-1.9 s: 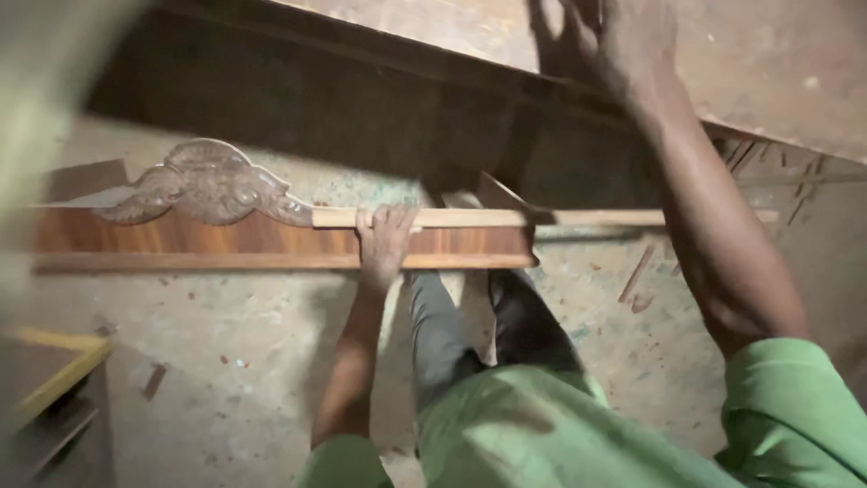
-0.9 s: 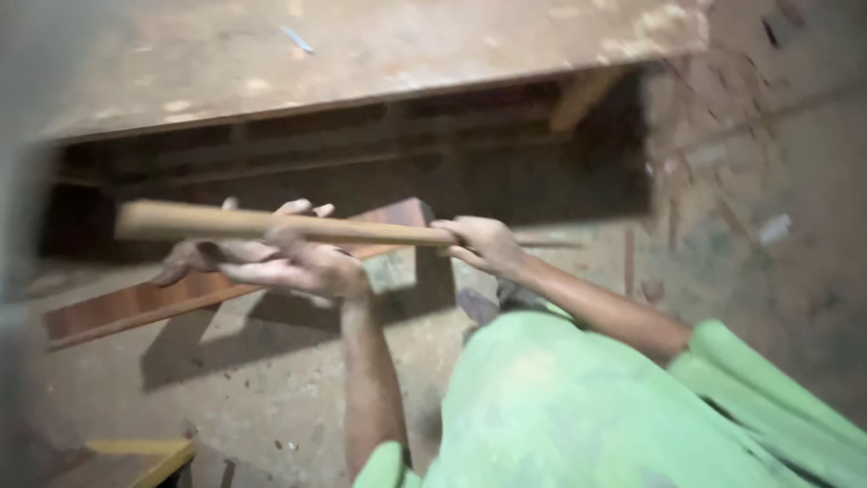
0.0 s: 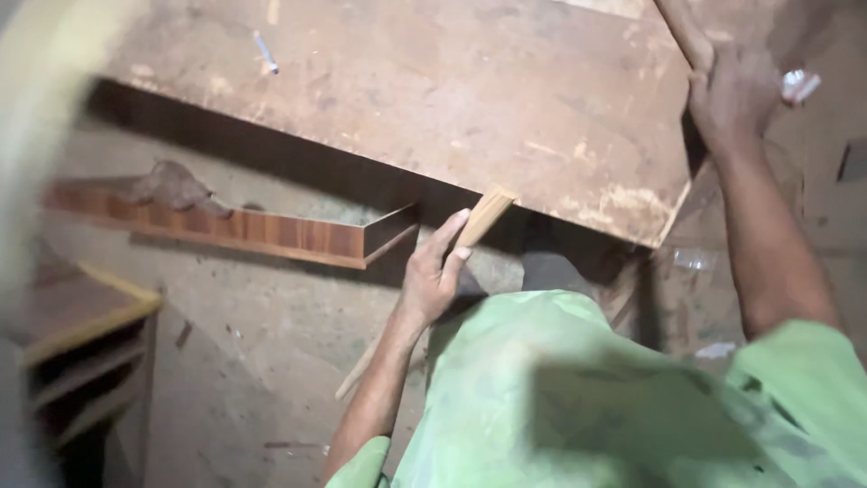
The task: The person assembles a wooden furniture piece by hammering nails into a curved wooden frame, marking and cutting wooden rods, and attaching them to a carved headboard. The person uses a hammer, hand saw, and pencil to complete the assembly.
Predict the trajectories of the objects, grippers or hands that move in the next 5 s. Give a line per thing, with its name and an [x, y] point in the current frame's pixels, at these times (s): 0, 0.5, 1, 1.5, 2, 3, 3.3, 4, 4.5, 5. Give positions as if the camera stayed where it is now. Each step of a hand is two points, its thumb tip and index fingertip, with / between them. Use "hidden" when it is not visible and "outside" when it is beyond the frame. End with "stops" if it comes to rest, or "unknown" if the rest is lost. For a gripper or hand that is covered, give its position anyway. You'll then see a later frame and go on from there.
long light wooden molding strip: [420, 291] [429, 253] [351, 237] [489, 183] [521, 135] [506, 184] [503, 188] [506, 194] [501, 194] [489, 195]
hand saw with black handle: hidden outside outside outside outside [808, 307] [731, 270] [680, 260] [641, 281] [688, 255]
short thin wooden rod: [681, 27] [603, 32] outside outside stops
left hand: [462, 248]/[460, 214] [476, 200]/[472, 166] [464, 165]/[471, 131] [608, 127]/[629, 90] [704, 101]/[734, 72] [642, 239]/[682, 219] [656, 245]/[697, 232] stops
right hand: [700, 84]/[718, 64] [650, 108]/[665, 98] unknown

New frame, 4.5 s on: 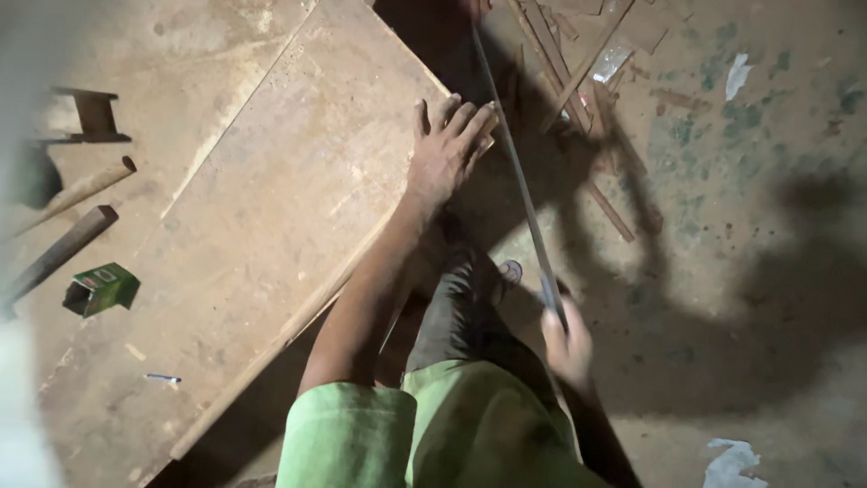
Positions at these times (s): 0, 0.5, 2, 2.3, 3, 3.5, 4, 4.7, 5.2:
long light wooden molding strip: [339, 278] [336, 287] [333, 297] [331, 277] [331, 287] [333, 294] stops
hand saw with black handle: [519, 176] [502, 121] [489, 68] [543, 235] [523, 170] [529, 211] [531, 250] [512, 125] [525, 203]
right hand: [549, 301]/[552, 284] [528, 238]/[532, 221] [519, 206]/[519, 192] [560, 347]/[559, 331] [543, 280]/[550, 259] [543, 316]/[548, 298] [538, 333]/[542, 315] [534, 249]/[540, 230] [543, 317]/[543, 302]

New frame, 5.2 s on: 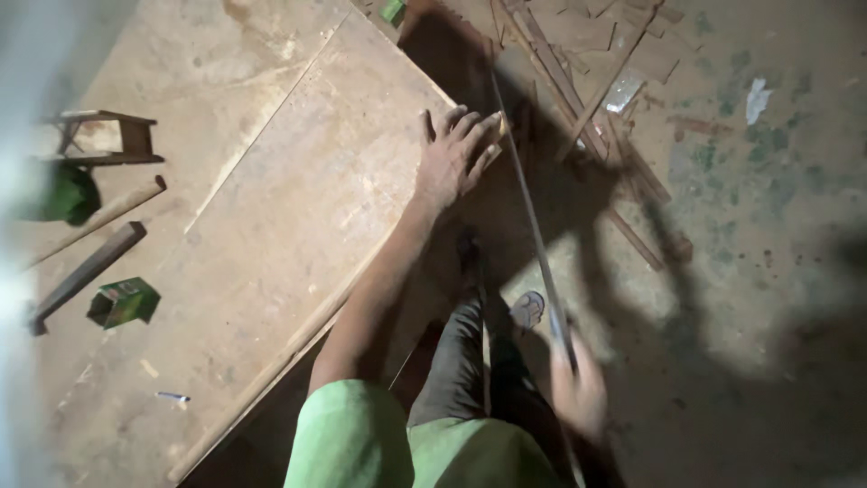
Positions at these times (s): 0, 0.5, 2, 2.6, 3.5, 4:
long light wooden molding strip: [332, 305] [320, 313] [528, 203] [400, 347] [414, 421] outside
hand saw with black handle: [531, 217] [536, 281] [254, 47] [254, 47] hidden hidden
left hand: [492, 146]/[493, 109] [491, 155]/[492, 119] [522, 114]/[521, 82] [255, 424]/[240, 387] outside outside
right hand: [553, 332]/[554, 317] [557, 347]/[564, 329] [529, 228]/[523, 193] [489, 306]/[464, 281] [398, 444]/[380, 427] outside

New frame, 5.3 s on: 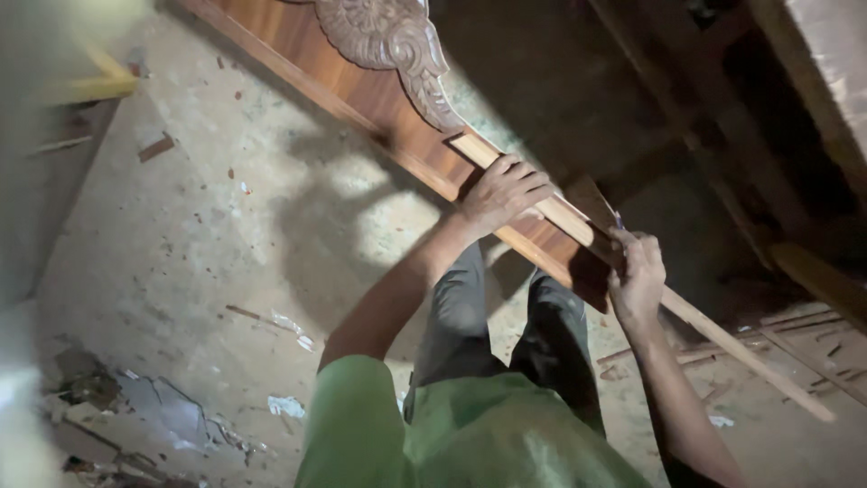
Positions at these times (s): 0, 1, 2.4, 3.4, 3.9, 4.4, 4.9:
long light wooden molding strip: [637, 274] [630, 260] [618, 254] [614, 255] [607, 250] [595, 246] [587, 237]
blue and white pen: [620, 225] [621, 230] [636, 242] [635, 241] [631, 237] [505, 189] [456, 157]
left hand: [536, 214]/[554, 187] [513, 190]/[528, 163] [501, 183]/[523, 162] [502, 184]/[522, 163] [501, 183]/[527, 163] [502, 186]/[524, 164] [507, 182]/[515, 155]
right hand: [614, 249]/[616, 229] [600, 253]/[613, 235] [614, 267]/[627, 249] [615, 266]/[625, 248] [608, 264]/[621, 244] [502, 190]/[503, 182] [454, 159]/[452, 149]

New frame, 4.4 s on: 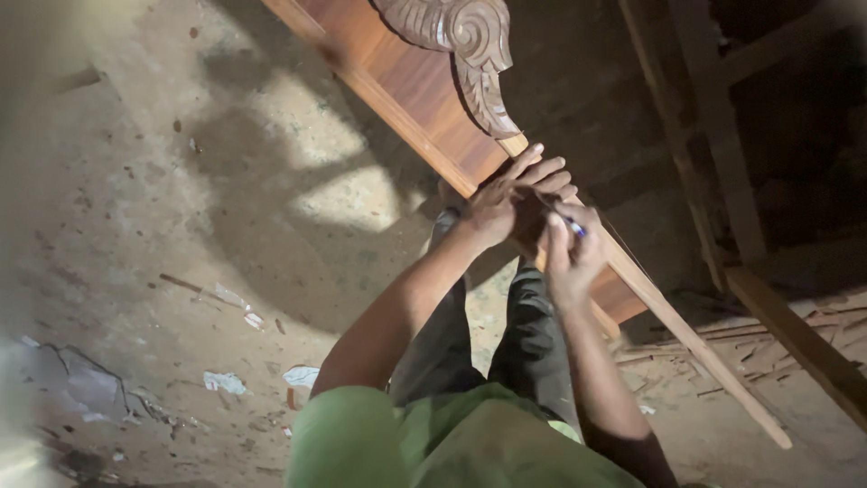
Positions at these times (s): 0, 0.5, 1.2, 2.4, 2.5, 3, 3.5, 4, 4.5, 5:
blue and white pen: [562, 217] [516, 174] [511, 170] [516, 164] [517, 163] [523, 165] [526, 164] [522, 165] [523, 174] [706, 297]
left hand: [543, 205]/[572, 184] [547, 199]/[561, 171] [549, 201]/[564, 170] [545, 204]/[561, 170] [545, 204]/[561, 171] [542, 204]/[560, 170] [545, 201]/[557, 167] [544, 200]/[555, 165] [546, 212]/[563, 181] [560, 209]/[579, 181]
right hand: [556, 216]/[559, 208] [510, 175]/[510, 163] [507, 176]/[507, 159] [516, 174]/[515, 160] [517, 174]/[517, 160] [521, 173]/[522, 158] [524, 168]/[526, 155] [522, 171]/[522, 158] [524, 184]/[523, 172] [658, 319]/[690, 299]

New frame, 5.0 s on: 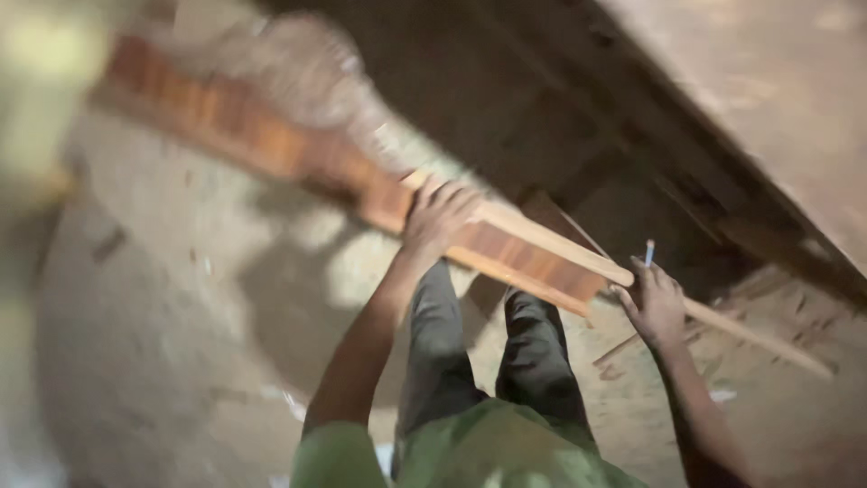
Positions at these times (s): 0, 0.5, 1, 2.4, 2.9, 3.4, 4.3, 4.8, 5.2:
long light wooden molding strip: [616, 274] [756, 213] outside outside outside outside outside outside hidden
blue and white pen: [649, 255] outside outside hidden hidden hidden hidden hidden hidden
long thin flat wooden slat: hidden hidden hidden hidden [785, 330] outside outside outside outside
left hand: [477, 219]/[482, 191] [709, 78]/[711, 42] [850, 50]/outside outside outside outside outside [753, 435]/[723, 403] [725, 471]/[681, 433]
right hand: [616, 289]/[636, 261] outside outside unknown

